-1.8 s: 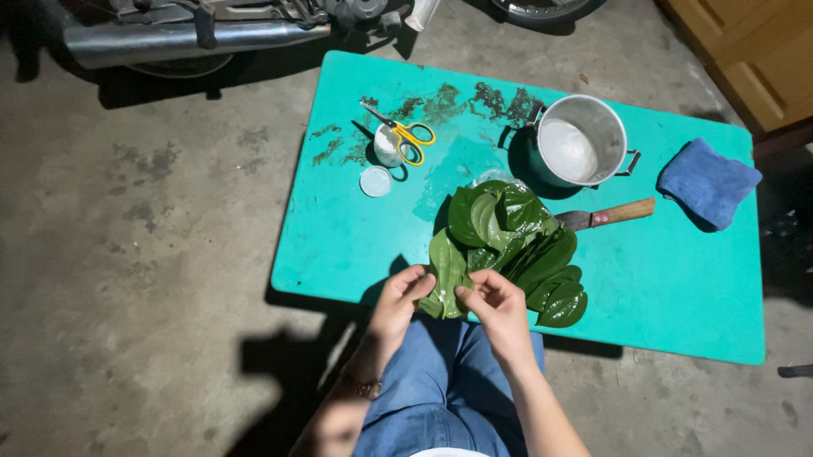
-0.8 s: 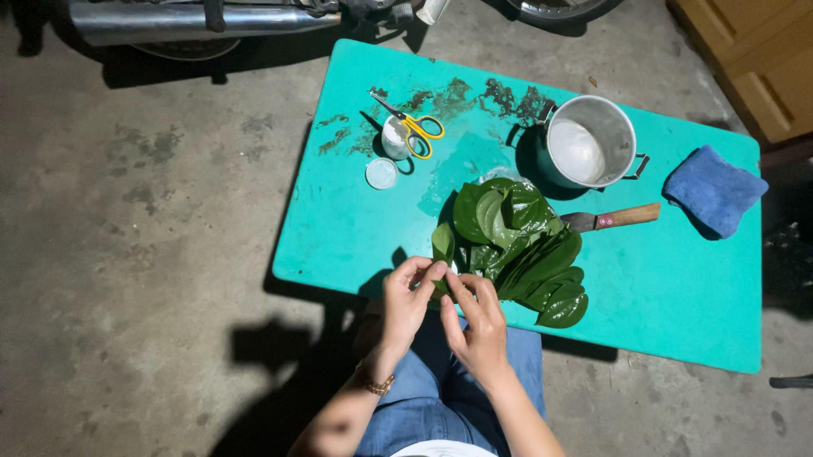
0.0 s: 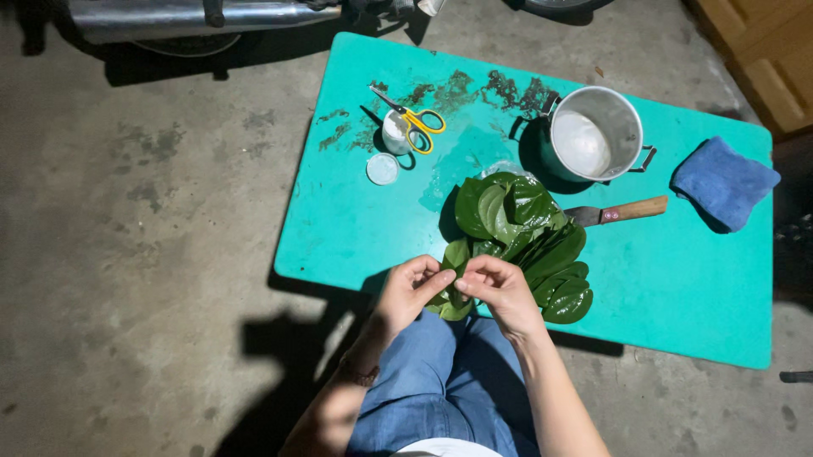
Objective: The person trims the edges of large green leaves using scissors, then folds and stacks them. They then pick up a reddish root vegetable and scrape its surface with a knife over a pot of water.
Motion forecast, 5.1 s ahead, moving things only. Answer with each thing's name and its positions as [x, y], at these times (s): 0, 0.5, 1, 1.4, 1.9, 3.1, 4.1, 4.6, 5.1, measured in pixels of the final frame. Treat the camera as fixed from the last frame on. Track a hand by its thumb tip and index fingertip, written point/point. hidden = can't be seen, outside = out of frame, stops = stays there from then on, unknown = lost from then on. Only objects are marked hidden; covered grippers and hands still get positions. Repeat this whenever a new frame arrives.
trimmed green betel leaf: [452, 286] [459, 291] [470, 294] [468, 298] [468, 300] [460, 306] [465, 308] [461, 302] [472, 300]
left hand: [449, 277]/[447, 282] [456, 280]/[452, 281] [458, 276]/[466, 275] [460, 280]/[463, 276] [463, 281]/[468, 273] [455, 283]/[463, 278] [463, 288]/[463, 276] [457, 276]/[462, 264] [462, 281]/[466, 267]
right hand: [463, 284]/[464, 274] [470, 284]/[470, 281] [481, 285]/[479, 282] [476, 289]/[479, 284] [480, 285]/[485, 285] [487, 301]/[481, 286] [478, 283]/[478, 269] [480, 296]/[468, 275] [490, 286]/[488, 268]

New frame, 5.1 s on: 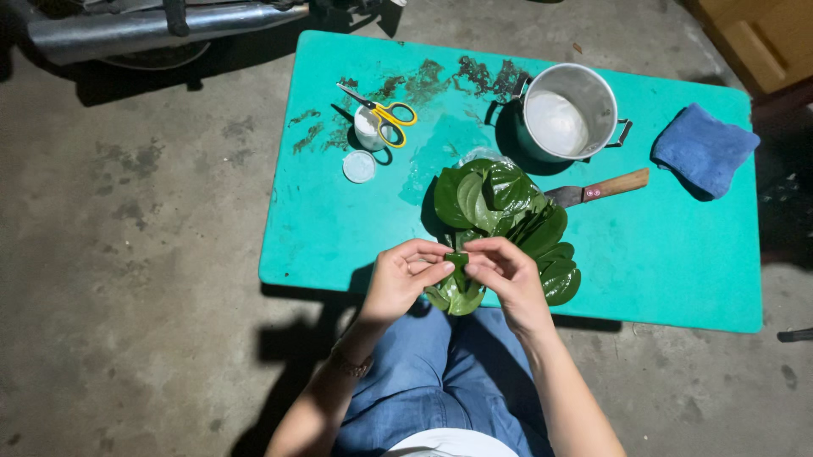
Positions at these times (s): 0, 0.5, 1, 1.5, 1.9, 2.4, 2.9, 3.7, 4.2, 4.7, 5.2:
trimmed green betel leaf: [457, 286] [456, 294] [457, 294] [456, 291] [459, 286] [464, 267] [459, 260] [464, 267] [457, 264] [450, 255] [425, 254]
left hand: [446, 267]/[449, 253] [443, 274]/[451, 264] [451, 279]/[454, 269] [453, 273]/[456, 269] [452, 277]/[455, 266] [417, 265]/[403, 246] [458, 285]/[451, 275] [458, 284]/[451, 279] [443, 280]/[441, 261] [442, 279]/[446, 267] [432, 265]/[438, 253]
right hand: [474, 271]/[471, 252] [470, 279]/[468, 273] [471, 277]/[468, 269] [471, 278]/[471, 272] [471, 272]/[469, 267] [481, 263]/[481, 255] [480, 264]/[484, 257] [477, 270]/[483, 269] [475, 268]/[483, 267] [455, 278]/[463, 273] [448, 288]/[447, 272]

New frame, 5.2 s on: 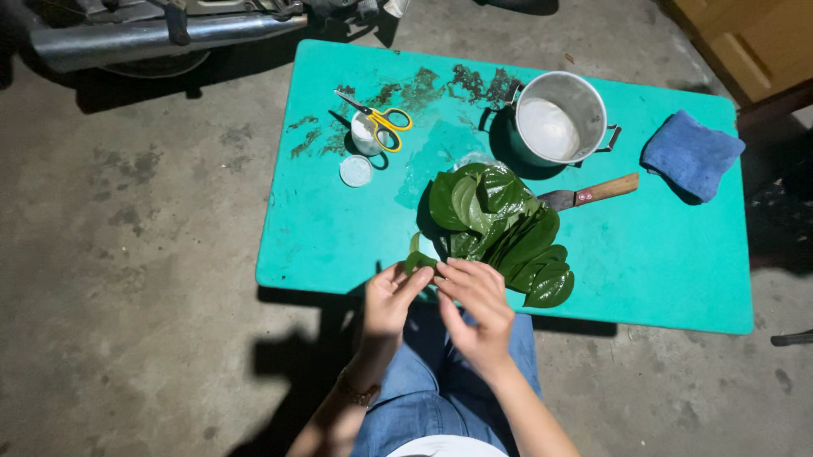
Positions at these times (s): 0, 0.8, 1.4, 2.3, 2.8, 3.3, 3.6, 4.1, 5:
trimmed green betel leaf: [419, 260] [450, 273] [439, 262] [489, 272] [506, 273] [507, 276] [512, 271] [514, 277] [520, 279]
left hand: [426, 271]/[432, 260] [455, 283]/[455, 277] [441, 267]/[447, 264] [488, 280]/[483, 272] [503, 285]/[501, 278] [506, 288]/[502, 282] [507, 287]/[504, 276] [508, 292]/[504, 274] [515, 294]/[511, 273]
right hand: [442, 294]/[440, 278] [468, 287]/[470, 278] [512, 258]/[505, 251] [529, 287]/[527, 276] [517, 287]/[515, 280] [517, 288]/[516, 285] [517, 289]/[515, 282] [521, 286]/[521, 281] [527, 288]/[527, 280]

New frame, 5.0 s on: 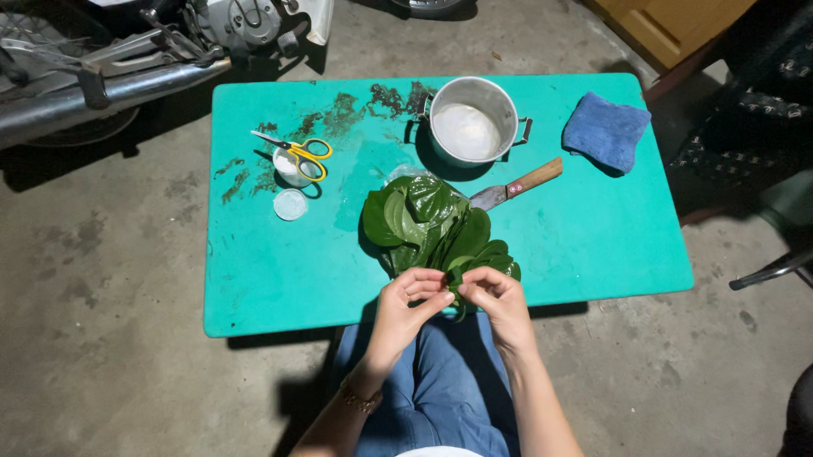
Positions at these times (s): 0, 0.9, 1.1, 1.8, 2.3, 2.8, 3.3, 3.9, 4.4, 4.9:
trimmed green betel leaf: [455, 282] [435, 278] [439, 276] [449, 268] [417, 266] [303, 243] [352, 195] [360, 161] stops
left hand: [449, 298]/[444, 279] [431, 290]/[427, 279] [433, 289]/[430, 280] [444, 281]/[444, 270] [419, 260]/[416, 248] [299, 247]/[287, 235] [350, 200]/[342, 196] [362, 165]/[352, 161] [356, 165]/[345, 162] [363, 227]/[354, 216]
right hand: [464, 289]/[463, 282] [446, 298]/[443, 290] [447, 295]/[447, 288] [456, 282]/[457, 275] [492, 272]/[490, 267] [451, 286]/[448, 281] [432, 292]/[429, 288] [440, 296]/[437, 294] [459, 289]/[456, 284] [512, 228]/[511, 223]

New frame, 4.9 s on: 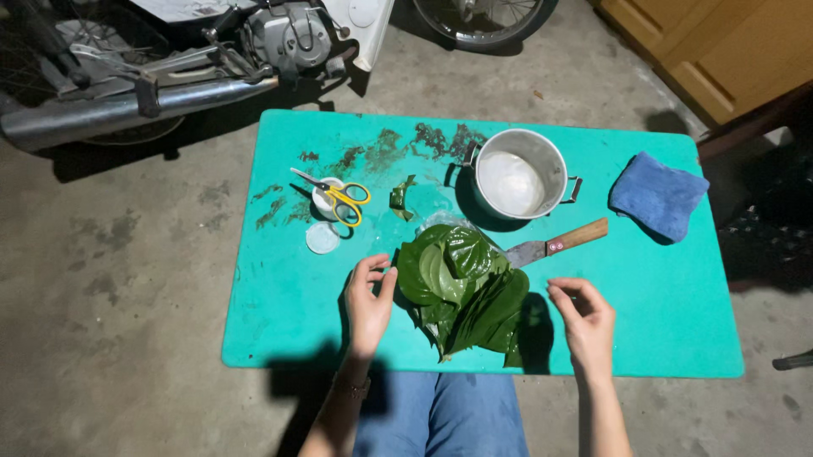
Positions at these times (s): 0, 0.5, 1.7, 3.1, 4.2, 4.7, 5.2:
stack of dark betel leaves: [493, 307] [493, 307] [496, 307] [573, 293] [596, 314] stops
reddish root piece: hidden hidden hidden [496, 299] [517, 283] [480, 299] [472, 304]
left hand: [394, 271]/[385, 259] [418, 285]/[405, 261] [449, 350]/[455, 292] [427, 318]/[449, 281] [436, 352]/[437, 325] [476, 295]/[482, 275] [461, 294]/[472, 277]
right hand: [551, 290]/[550, 283] [515, 307]/[520, 292] [467, 327]/[517, 294] [585, 331]/[588, 298] [526, 298]/[522, 280] [510, 311]/[505, 300] [578, 250]/[561, 231]

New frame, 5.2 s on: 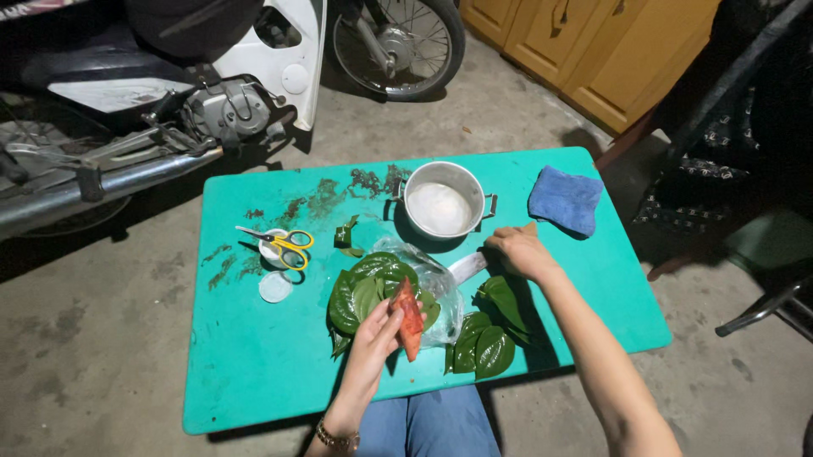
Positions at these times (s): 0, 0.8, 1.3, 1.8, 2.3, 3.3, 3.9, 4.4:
stack of dark betel leaves: [508, 305] [508, 305] [508, 305] [510, 304] [548, 326] [442, 320] [397, 308] [389, 322]
small stack of glossy betel leaves: [480, 348] [480, 348] [480, 348] [480, 348] [487, 338] [418, 310] [378, 297] [372, 308]
knife with wooden handle: [483, 259] [542, 355] [507, 372] [545, 312] [563, 325] [548, 342] [451, 289] [433, 317]
reddish root piece: [408, 319] [461, 323] [468, 332] [404, 349] [467, 373] [413, 352] [357, 333] [345, 341]
clear plastic bag: [431, 287] [431, 287] [431, 287] [431, 287] [431, 287] [431, 287] [413, 286] [392, 290]
left hand: [398, 312]/[408, 295] [447, 314]/[460, 296] [475, 348]/[460, 314] [394, 344]/[402, 328] [472, 372]/[463, 349] [404, 345]/[416, 322] [360, 323]/[353, 304] [349, 328]/[349, 306]
right hand: [507, 257]/[489, 242] [527, 381]/[524, 360] [522, 376]/[501, 349] [519, 337]/[548, 302] [551, 352]/[564, 337] [521, 350]/[513, 341] [434, 297]/[434, 298] [415, 326]/[415, 323]

